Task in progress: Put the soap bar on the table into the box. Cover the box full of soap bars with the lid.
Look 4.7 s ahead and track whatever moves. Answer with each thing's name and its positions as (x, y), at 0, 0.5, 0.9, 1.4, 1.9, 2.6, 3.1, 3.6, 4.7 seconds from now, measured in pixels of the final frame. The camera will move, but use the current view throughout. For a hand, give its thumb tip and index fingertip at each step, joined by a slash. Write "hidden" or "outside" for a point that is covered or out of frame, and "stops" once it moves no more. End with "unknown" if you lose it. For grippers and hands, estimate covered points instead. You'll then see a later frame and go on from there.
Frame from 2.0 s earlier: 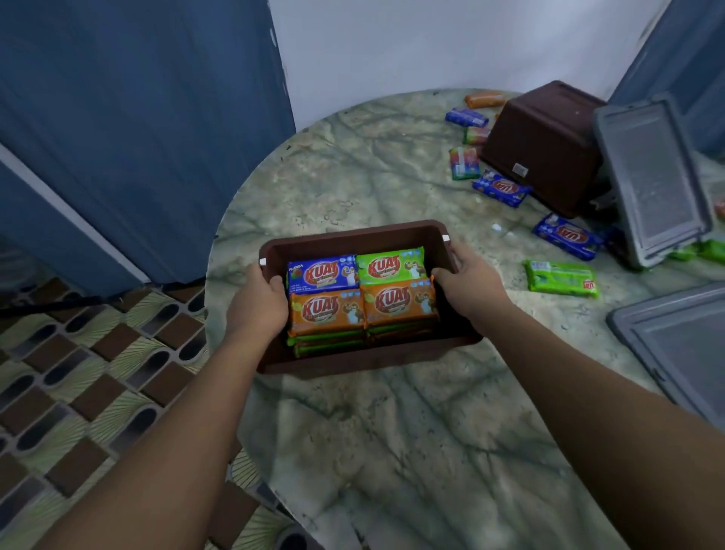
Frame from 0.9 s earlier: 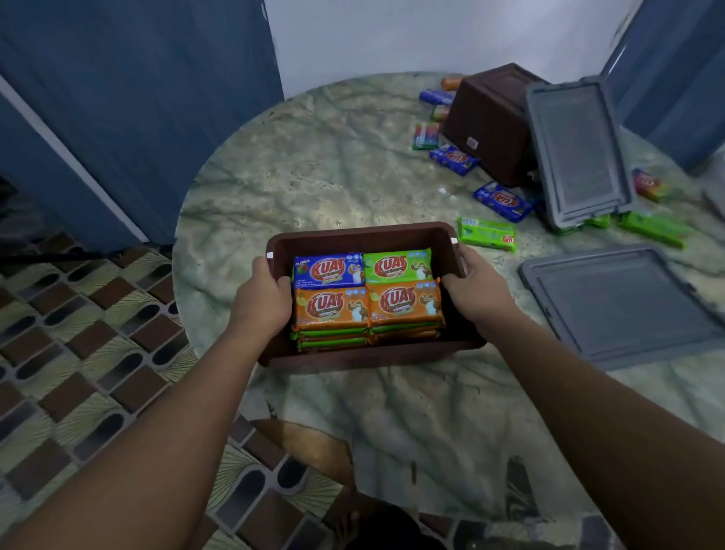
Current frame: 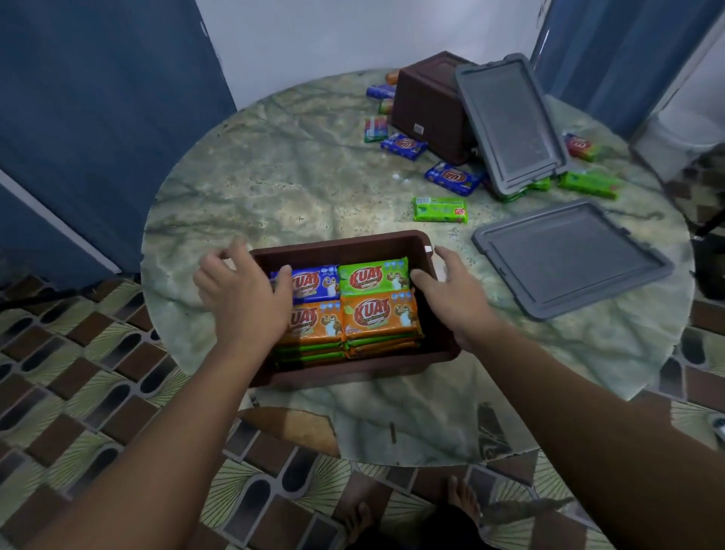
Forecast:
brown plastic box full of soap bars: (346, 311) (287, 316) stops
large gray plastic lid: (570, 256) (570, 256) (540, 259) (540, 269) (512, 235) (344, 288) (347, 301) (347, 306) (343, 305)
left hand: (285, 269)/(242, 246) (533, 238)/(512, 228) (509, 272)/(476, 252) (513, 232)/(466, 233) (509, 197)/(452, 183) (305, 261)/(243, 257) (300, 284)/(241, 281) (296, 288)/(238, 295) (277, 289)/(251, 296)
right hand: (419, 265)/(435, 245) (596, 246)/(594, 241) (617, 255)/(625, 238) (617, 243)/(634, 251) (592, 219)/(606, 233) (409, 253)/(434, 243) (401, 261)/(432, 241) (404, 265)/(442, 244) (396, 283)/(427, 228)

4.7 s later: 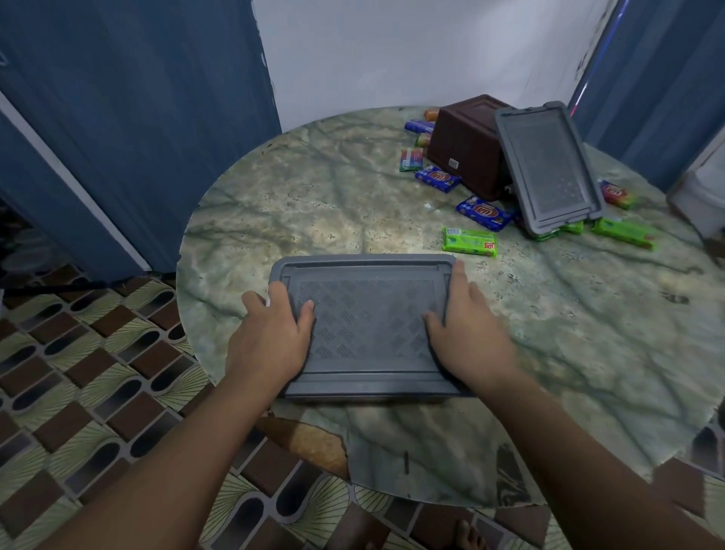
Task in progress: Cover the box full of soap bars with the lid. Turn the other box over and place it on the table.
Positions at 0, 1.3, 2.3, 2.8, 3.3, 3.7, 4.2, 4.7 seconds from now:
large gray plastic lid: (368, 324) (330, 331) stops
smaller gray plastic lid: (549, 168) (549, 168) (557, 163) (545, 173) (547, 194) (547, 267) (538, 344) (543, 358)
left hand: (307, 301)/(281, 304) (550, 258)/(556, 256) (568, 219)/(573, 220) (564, 209)/(554, 217) (524, 231)/(510, 253) (519, 246)/(484, 279) (520, 315)/(468, 339) (526, 303)/(507, 306)
right hand: (425, 308)/(460, 256) (636, 246)/(639, 265) (602, 179)/(602, 173) (592, 168)/(584, 170) (614, 148)/(601, 153) (588, 214)/(581, 219) (589, 290)/(587, 296) (589, 275)/(606, 292)

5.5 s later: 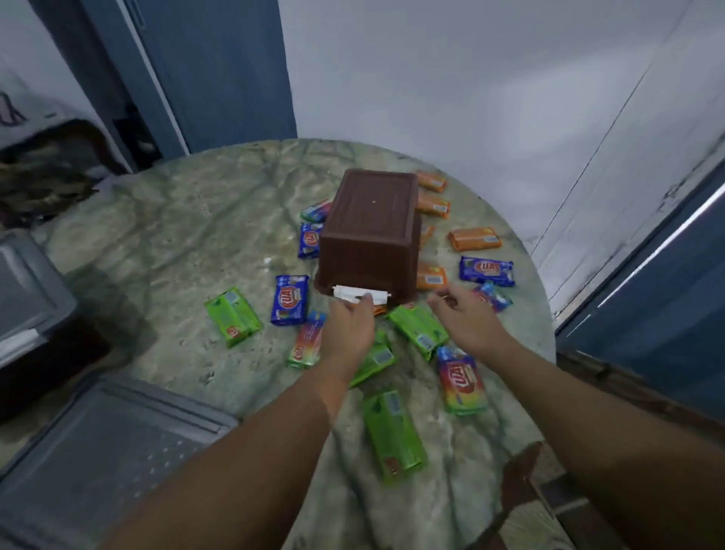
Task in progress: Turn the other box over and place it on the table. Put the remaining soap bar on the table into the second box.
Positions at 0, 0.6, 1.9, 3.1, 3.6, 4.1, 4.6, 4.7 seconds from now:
smaller brown box with white latches: (370, 236) (372, 231) (352, 265) (202, 453) (202, 464) (209, 458) stops
green soap bar: (393, 434) (393, 434) (393, 434) (393, 434) (393, 434) (393, 434) (404, 447) (415, 432)
rainbow soap bar: (461, 380) (461, 380) (461, 380) (461, 380) (461, 380) (456, 364) stops
left hand: (369, 292)/(360, 309) (381, 226)/(342, 259) (279, 245)/(300, 255) (81, 404)/(98, 406) (152, 366)/(143, 334) (402, 396)/(415, 382) (384, 444)/(430, 399) (387, 452)/(422, 391)
right hand: (429, 295)/(431, 302) (436, 224)/(432, 233) (429, 225)/(424, 240) (342, 364)/(340, 377) (358, 361)/(354, 365) (444, 384)/(439, 378) (441, 391)/(442, 380) (447, 389)/(447, 373)

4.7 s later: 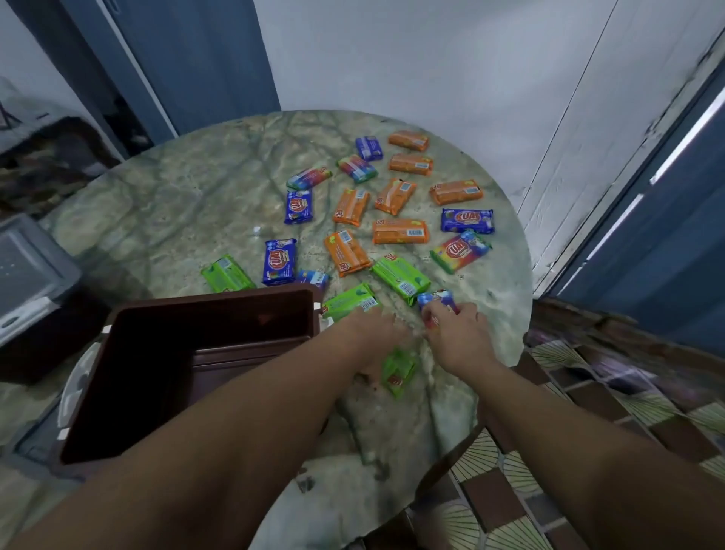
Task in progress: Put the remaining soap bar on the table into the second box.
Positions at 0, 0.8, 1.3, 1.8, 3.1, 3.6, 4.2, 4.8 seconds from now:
smaller brown box with white latches: (198, 374) (198, 374) (198, 374) (204, 374) (348, 371) stops
green soap bar: (397, 367) (349, 277) (220, 357) (219, 366) (219, 366) (328, 367) (332, 356) (331, 353)
rainbow soap bar: (437, 307) (401, 264) (243, 344) (257, 363) (257, 363) (372, 358) (369, 355) (365, 356)
left hand: (370, 384)/(402, 332) (359, 306)/(331, 264) (216, 388)/(206, 334) (209, 355)/(204, 325) (254, 340)/(232, 320) (314, 374)/(320, 339) (324, 365)/(334, 343) (317, 346)/(323, 342)
right hand: (425, 329)/(426, 315) (377, 285)/(422, 246) (245, 384)/(241, 311) (256, 336)/(258, 307) (424, 321)/(439, 293) (371, 367)/(374, 323) (377, 382)/(367, 330) (377, 380)/(366, 332)

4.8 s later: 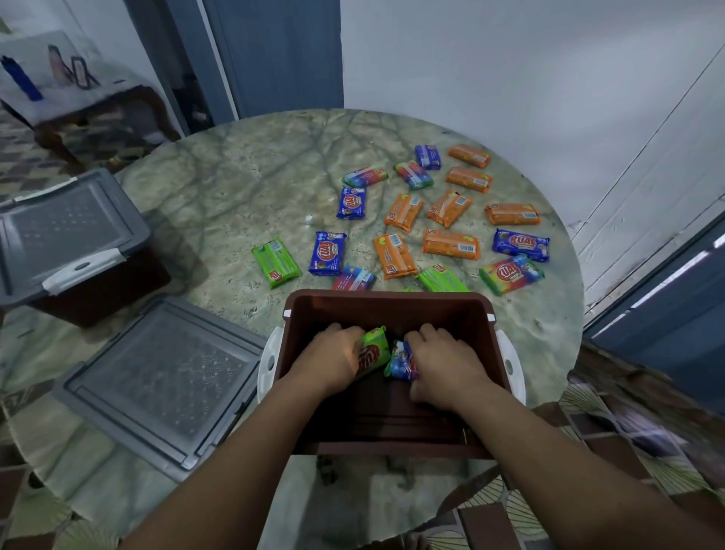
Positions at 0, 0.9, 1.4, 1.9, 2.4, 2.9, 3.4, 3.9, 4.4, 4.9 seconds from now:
green soap bar: (369, 352) (358, 384) (359, 393) (369, 388) (365, 374) (366, 364) (367, 363) stops
rainbow soap bar: (403, 362) (401, 362) (399, 363) (403, 362) (401, 364) (414, 364) (411, 367) (421, 387) (408, 361) (403, 359)
left hand: (359, 343)/(363, 340) (348, 364)/(352, 329) (340, 383)/(358, 346) (353, 389)/(358, 345) (359, 383)/(355, 350) (356, 365)/(366, 341) (357, 364)/(366, 343) (359, 368)/(362, 346) (355, 361)/(361, 346) (354, 362)/(363, 344)
right hand: (412, 387)/(407, 337) (399, 384)/(407, 340) (402, 388)/(409, 340) (406, 390)/(409, 344) (409, 387)/(408, 341) (429, 372)/(418, 335) (420, 391)/(417, 336) (442, 379)/(397, 353) (404, 373)/(419, 344) (396, 373)/(410, 348)

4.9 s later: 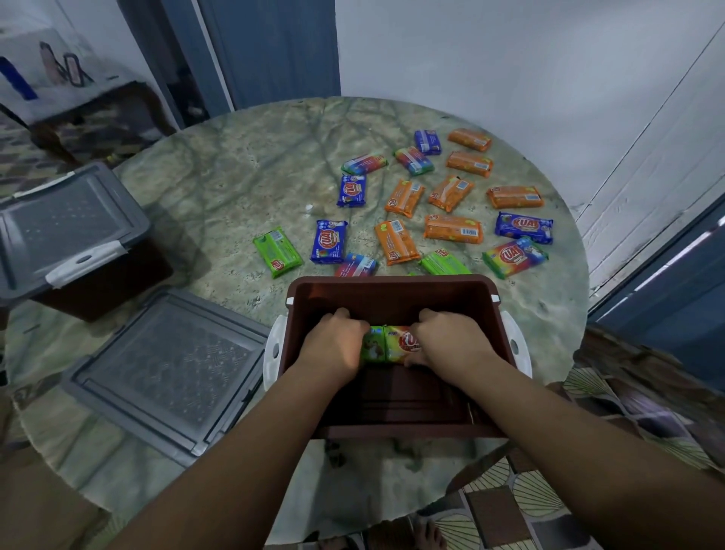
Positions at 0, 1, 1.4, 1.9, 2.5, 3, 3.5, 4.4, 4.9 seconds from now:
green soap bar: (369, 344) (347, 345) stops
green soap bar: (278, 252) (278, 252) (278, 252) (275, 243) (302, 278) (301, 260) (303, 214) (350, 359) (356, 378)
rainbow soap bar: (356, 268) (356, 268) (356, 268) (347, 271) (345, 281) (341, 260) (354, 225) (404, 367) (405, 365)
left hand: (359, 347)/(368, 330) (355, 288)/(345, 284) (360, 280)/(339, 293) (293, 264)/(286, 263) (287, 274)/(294, 259) (300, 287)/(288, 251) (306, 242)/(284, 211) (351, 367)/(346, 346) (345, 364)/(360, 336)
right hand: (401, 357)/(415, 332) (408, 296)/(413, 281) (383, 285)/(411, 294) (357, 268)/(338, 253) (360, 278)/(334, 264) (347, 284)/(348, 241) (342, 248)/(361, 214) (405, 393)/(400, 329) (402, 396)/(401, 333)

